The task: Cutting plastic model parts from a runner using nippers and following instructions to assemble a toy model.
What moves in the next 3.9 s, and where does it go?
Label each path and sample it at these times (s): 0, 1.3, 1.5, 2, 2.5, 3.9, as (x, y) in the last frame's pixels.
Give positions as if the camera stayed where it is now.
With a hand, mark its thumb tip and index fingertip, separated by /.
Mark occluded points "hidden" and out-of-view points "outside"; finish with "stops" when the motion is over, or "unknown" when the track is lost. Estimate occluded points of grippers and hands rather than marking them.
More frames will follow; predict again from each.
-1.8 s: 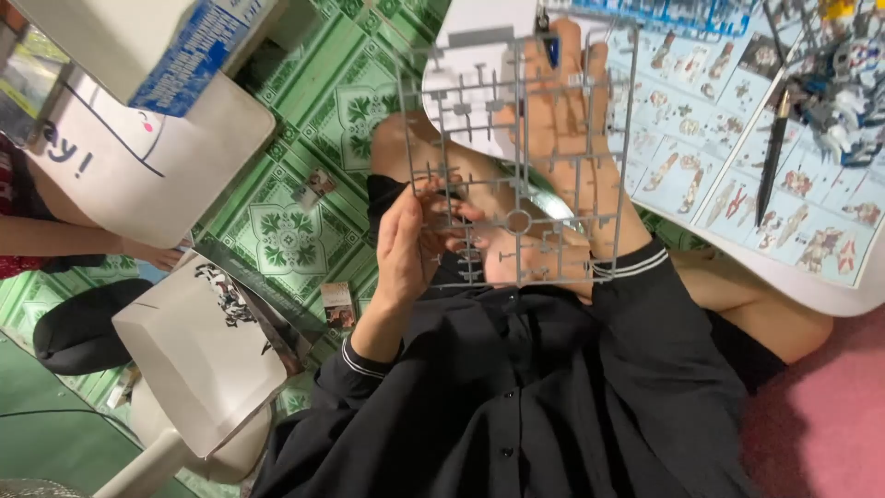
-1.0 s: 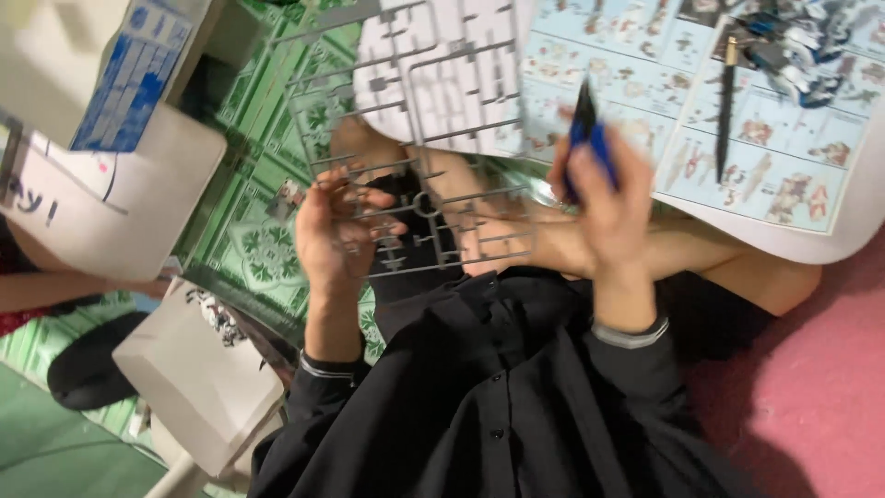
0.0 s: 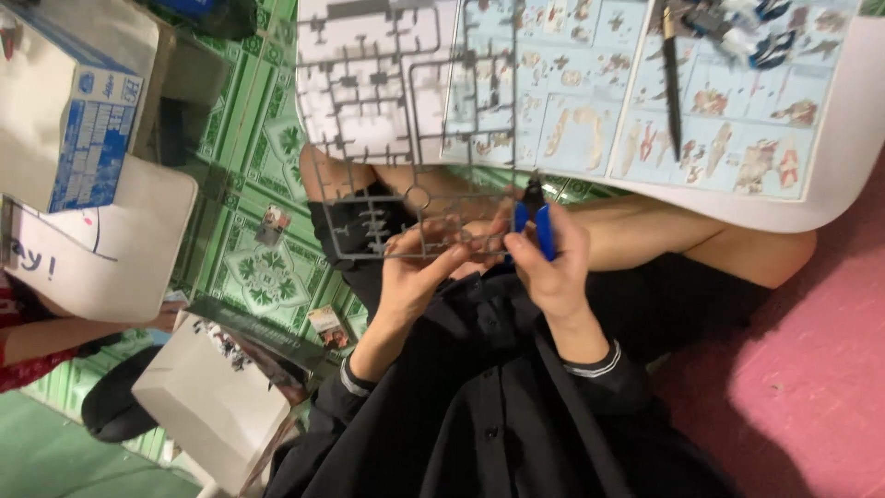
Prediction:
grey plastic parts runner: (408, 127) (410, 131) (413, 133) (328, 92) (396, 72) (408, 88)
blue-handled nippers: (534, 219) (534, 248) (534, 246) (704, 198) outside (634, 113)
dark grey sanding stick: hidden hidden hidden hidden outside (587, 81)
light grey sanding stick: hidden hidden hidden hidden outside (590, 69)
left hand: (472, 252)/(459, 222) (473, 259)/(473, 220) (477, 257)/(475, 216) (429, 233)/(424, 203) (468, 187)/(470, 162) (465, 186)/(465, 175)
right hand: (506, 232)/(509, 211) (520, 267)/(518, 207) (521, 260)/(519, 202) (672, 172)/(699, 141) outside (622, 103)/(643, 73)

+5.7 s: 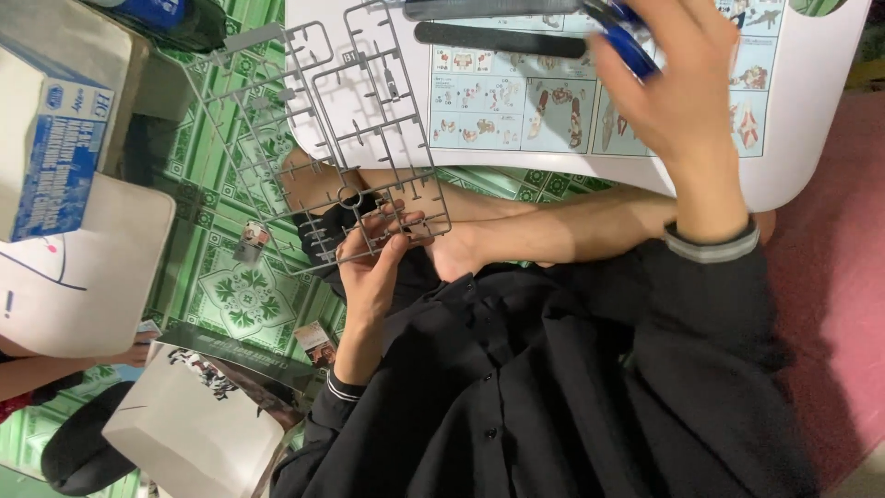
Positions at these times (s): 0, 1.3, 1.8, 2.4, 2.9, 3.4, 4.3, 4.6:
grey plastic parts runner: (329, 141) (359, 124) (347, 134) (408, 129) (415, 130) (423, 134) stops
blue-handled nippers: hidden (536, 247) (561, 241) (535, 240) (532, 242) (536, 247) (608, 198) (586, 201)
left hand: (402, 237)/(397, 214) (439, 229)/(430, 204) (427, 229)/(421, 204) (474, 241)/(463, 209) (481, 249)/(473, 205) (489, 254)/(480, 210) (468, 242)/(471, 217) (473, 246)/(478, 208)

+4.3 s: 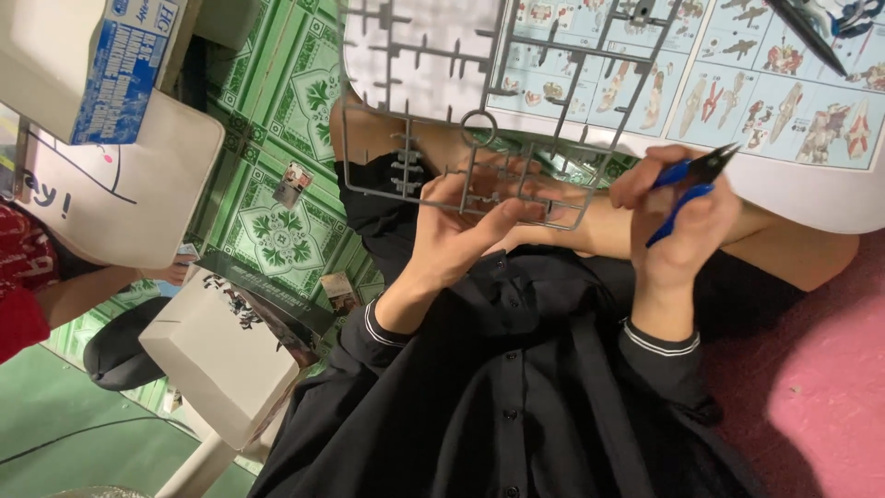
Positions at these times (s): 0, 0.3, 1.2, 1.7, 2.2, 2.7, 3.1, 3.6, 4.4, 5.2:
grey plastic parts runner: (491, 72) (492, 75) (477, 118) (516, 285) (566, 305) (571, 362) (561, 371) (576, 372) (555, 399) (570, 413)
blue-handled nippers: (687, 183) (661, 182) (674, 177) (674, 190) (733, 208) (686, 256) (681, 263) (688, 256) stops
left hand: (520, 205)/(527, 180) (527, 209)/(538, 170) (550, 245)/(533, 168) (262, 91)/(268, 36) (633, 252)/(616, 263) (647, 267)/(671, 280) (638, 272)/(666, 285) (652, 255)/(675, 273) (647, 272)/(649, 301) (673, 280)/(621, 310)
right hand: (691, 199)/(652, 158) (646, 194)/(625, 159) (630, 170)/(616, 166) (621, 206)/(612, 205) (702, 213)/(667, 173) (649, 258)/(641, 196) (625, 263)/(640, 224) (634, 251)/(642, 212) (646, 274)/(640, 217) (648, 272)/(639, 210)

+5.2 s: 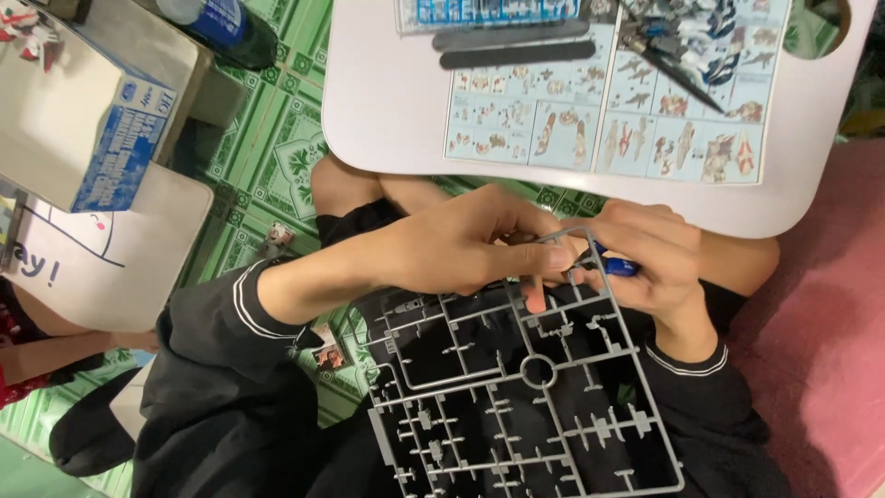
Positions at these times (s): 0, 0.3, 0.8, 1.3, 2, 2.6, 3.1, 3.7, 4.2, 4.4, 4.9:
grey plastic parts runner: (519, 376) (520, 374) (524, 299) (518, 281) (515, 318) (452, 359) (419, 381) (503, 318) (479, 342) (508, 337) (566, 280)
blue-handled nippers: (611, 263) (616, 257) (593, 259) (579, 252) (578, 247) (524, 269) (514, 271) (638, 253) (580, 314) (601, 311) (668, 269)
left hand: (571, 257)/(552, 295) (570, 255)/(565, 288) (537, 223)/(540, 238) (529, 239)/(527, 239) (518, 250)/(520, 239) (468, 274)/(478, 269) (396, 265)/(422, 263) (351, 363)/(333, 347) (369, 320)/(376, 308) (377, 315)/(383, 305) (400, 292)/(406, 284)
right hand: (579, 273)/(569, 227) (579, 265)/(573, 218) (568, 263)/(572, 269) (549, 259)/(546, 262) (549, 262)/(551, 267) (496, 286)/(496, 286) (481, 289)/(483, 293) (616, 268)/(601, 264) (562, 301)/(563, 302) (588, 299)/(580, 291) (665, 254)/(655, 244)

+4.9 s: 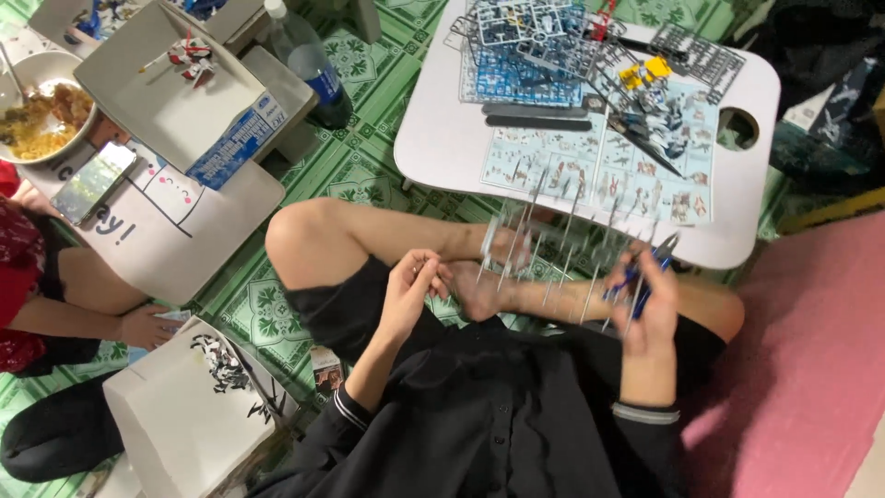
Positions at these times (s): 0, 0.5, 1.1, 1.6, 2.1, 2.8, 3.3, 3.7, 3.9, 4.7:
grey plastic parts runner: (570, 242) (532, 35) outside stops
blue-handled nippers: (646, 274) (611, 53) (592, 157) (603, 166) (603, 166) (640, 165) (645, 133) stops
black hobby knife: (646, 147) (646, 147) (646, 147) (645, 132) (642, 132) (673, 179) (618, 180) (644, 148) (657, 132) outside
tiny grey model part: hidden hidden (496, 203) (538, 136) (538, 116) (519, 145) (510, 160) (506, 135) (525, 83) outside
left hand: (434, 261)/(439, 258) (442, 256)/(449, 258) (491, 198)/(498, 204) (542, 147)/(539, 134) (545, 122)/(543, 114) (533, 170)/(534, 169) (520, 164)/(523, 149) (516, 139)/(509, 127) (531, 94)/(528, 73) outside
right hand: (642, 250)/(634, 247) (612, 27)/(599, 37) (585, 146)/(604, 125) (633, 132)/(636, 123) (637, 125)/(636, 118) (633, 166)/(651, 147) (599, 160)/(596, 133) (553, 151)/(527, 143) (625, 96)/(628, 85) outside

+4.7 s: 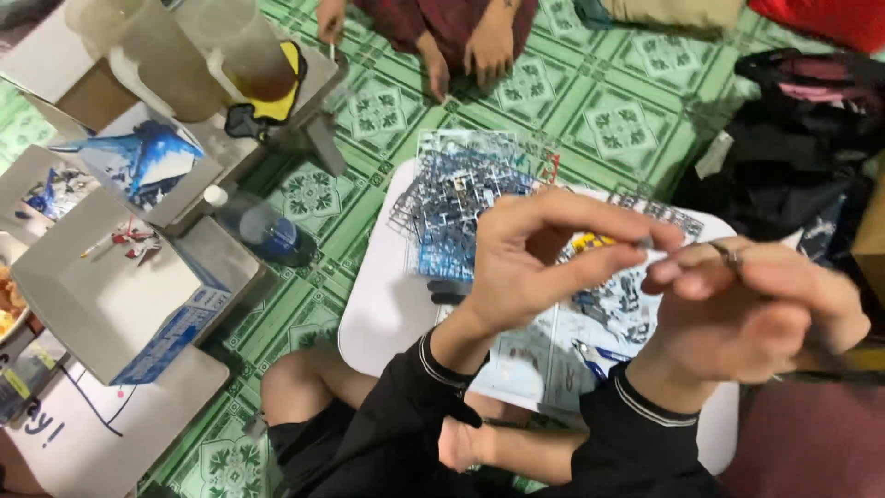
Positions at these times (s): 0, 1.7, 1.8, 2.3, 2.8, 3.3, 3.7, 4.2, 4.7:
black hobby knife: (774, 288) hidden (711, 278) (687, 289) (694, 287) stops
tiny grey model part: (646, 245) hidden hidden (606, 209) (615, 214) (617, 220) (621, 221) (620, 218) (617, 214)
left hand: (638, 261)/(644, 233) (585, 197)/(584, 167) (588, 213)/(591, 183) (601, 216)/(598, 192) (606, 222)/(604, 197) stops
right hand: (801, 322)/(755, 269) (710, 232)/(697, 211) (710, 265)/(710, 220) (658, 253)/(662, 233) (668, 253)/(664, 236) (672, 259)/(659, 237) (673, 256)/(661, 237) (672, 256)/(663, 232) (675, 254)/(667, 229)

